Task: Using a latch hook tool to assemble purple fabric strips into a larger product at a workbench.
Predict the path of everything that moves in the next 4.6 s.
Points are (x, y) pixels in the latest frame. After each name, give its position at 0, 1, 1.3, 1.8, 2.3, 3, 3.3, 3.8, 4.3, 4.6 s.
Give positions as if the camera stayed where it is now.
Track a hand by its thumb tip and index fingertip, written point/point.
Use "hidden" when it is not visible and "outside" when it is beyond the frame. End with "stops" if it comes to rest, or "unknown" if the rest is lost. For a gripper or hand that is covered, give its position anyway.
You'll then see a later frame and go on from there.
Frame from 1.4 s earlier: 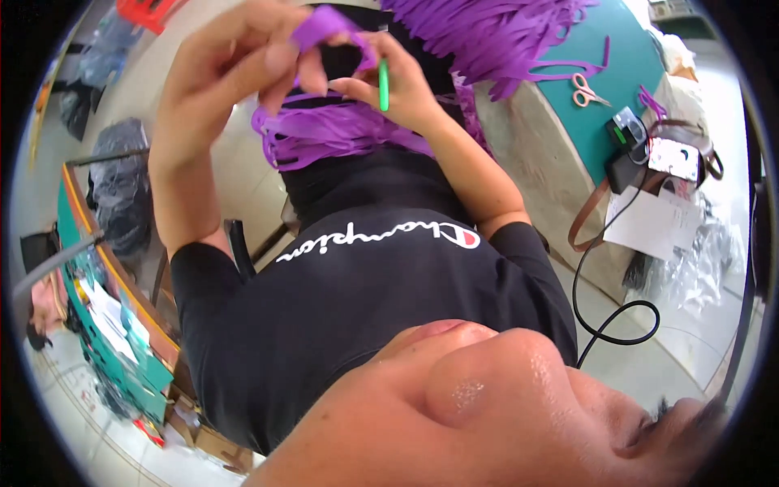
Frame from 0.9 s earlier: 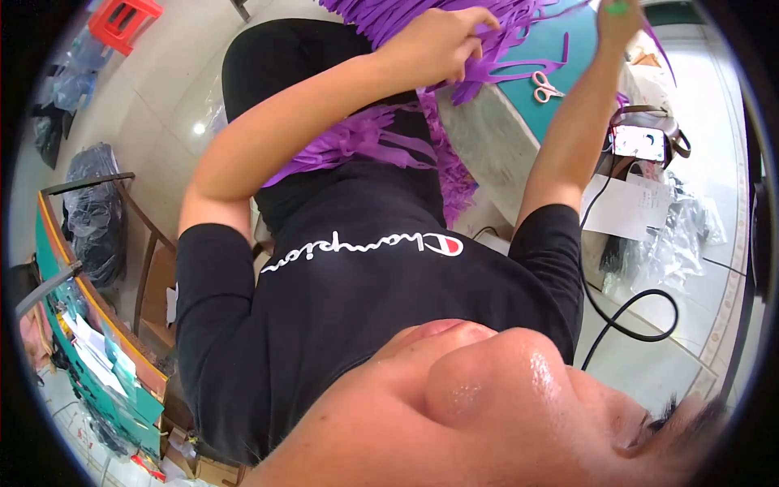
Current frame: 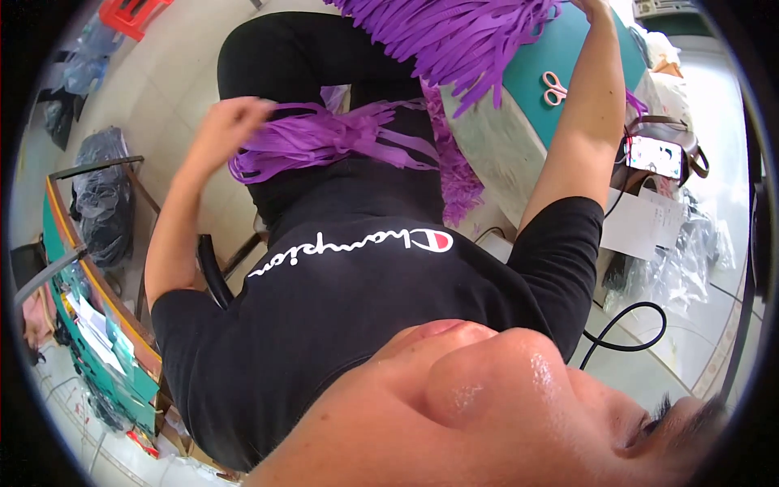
green-handled latch hook: hidden (293, 105) (359, 65) (326, 76) (370, 109) (355, 105) (358, 74) (360, 89) (521, 67) (603, 156)
loose bundle of purple fabric strips: (326, 139) (221, 155) (254, 141) (268, 134) (269, 130) (269, 131) (285, 136) (280, 133) (288, 127) (308, 120)
purple fabric strip: hidden hidden hidden hidden hidden hidden (291, 66) (277, 77) (394, 82) (413, 110)
left hand: (264, 118)/(259, 126) (205, 90)/(213, 68) (226, 73)/(241, 71) (261, 64)/(271, 59) (236, 55)/(250, 50) (258, 73)/(260, 61) (276, 80)/(282, 77) (274, 88)/(274, 65) (251, 76)/(268, 65) (184, 56)/(207, 49)
right hand: outside (243, 96)/(271, 77) (287, 45)/(328, 50) (270, 66)/(298, 57) (320, 84)/(356, 87) (302, 82)/(314, 73) (310, 45)/(319, 41) (300, 79)/(306, 71) (461, 27)/(472, 21) (576, 104)/(583, 101)

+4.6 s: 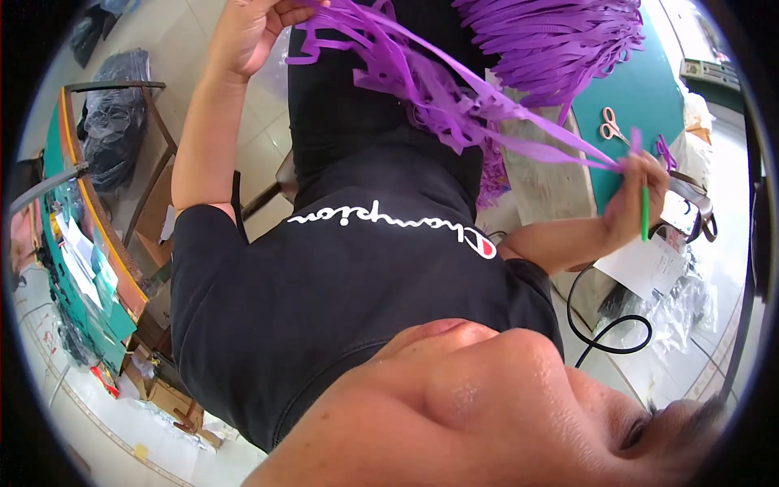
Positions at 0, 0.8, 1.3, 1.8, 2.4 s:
green-handled latch hook: (644, 209) (468, 19) (497, 30) (423, 7) (420, 93)
loose bundle of purple fabric strips: (414, 79) (404, 77) (426, 90) (426, 90) (390, 68)
purple fabric strip: (511, 110) (369, 2) (375, 14) (340, 9) (255, 15)
left hand: outside (363, 3)/outside outside (344, 27)/(336, 24) outside
right hand: (636, 157)/(642, 157) outside (423, 21)/(466, 25) (361, 5)/outside (391, 68)/(405, 68)

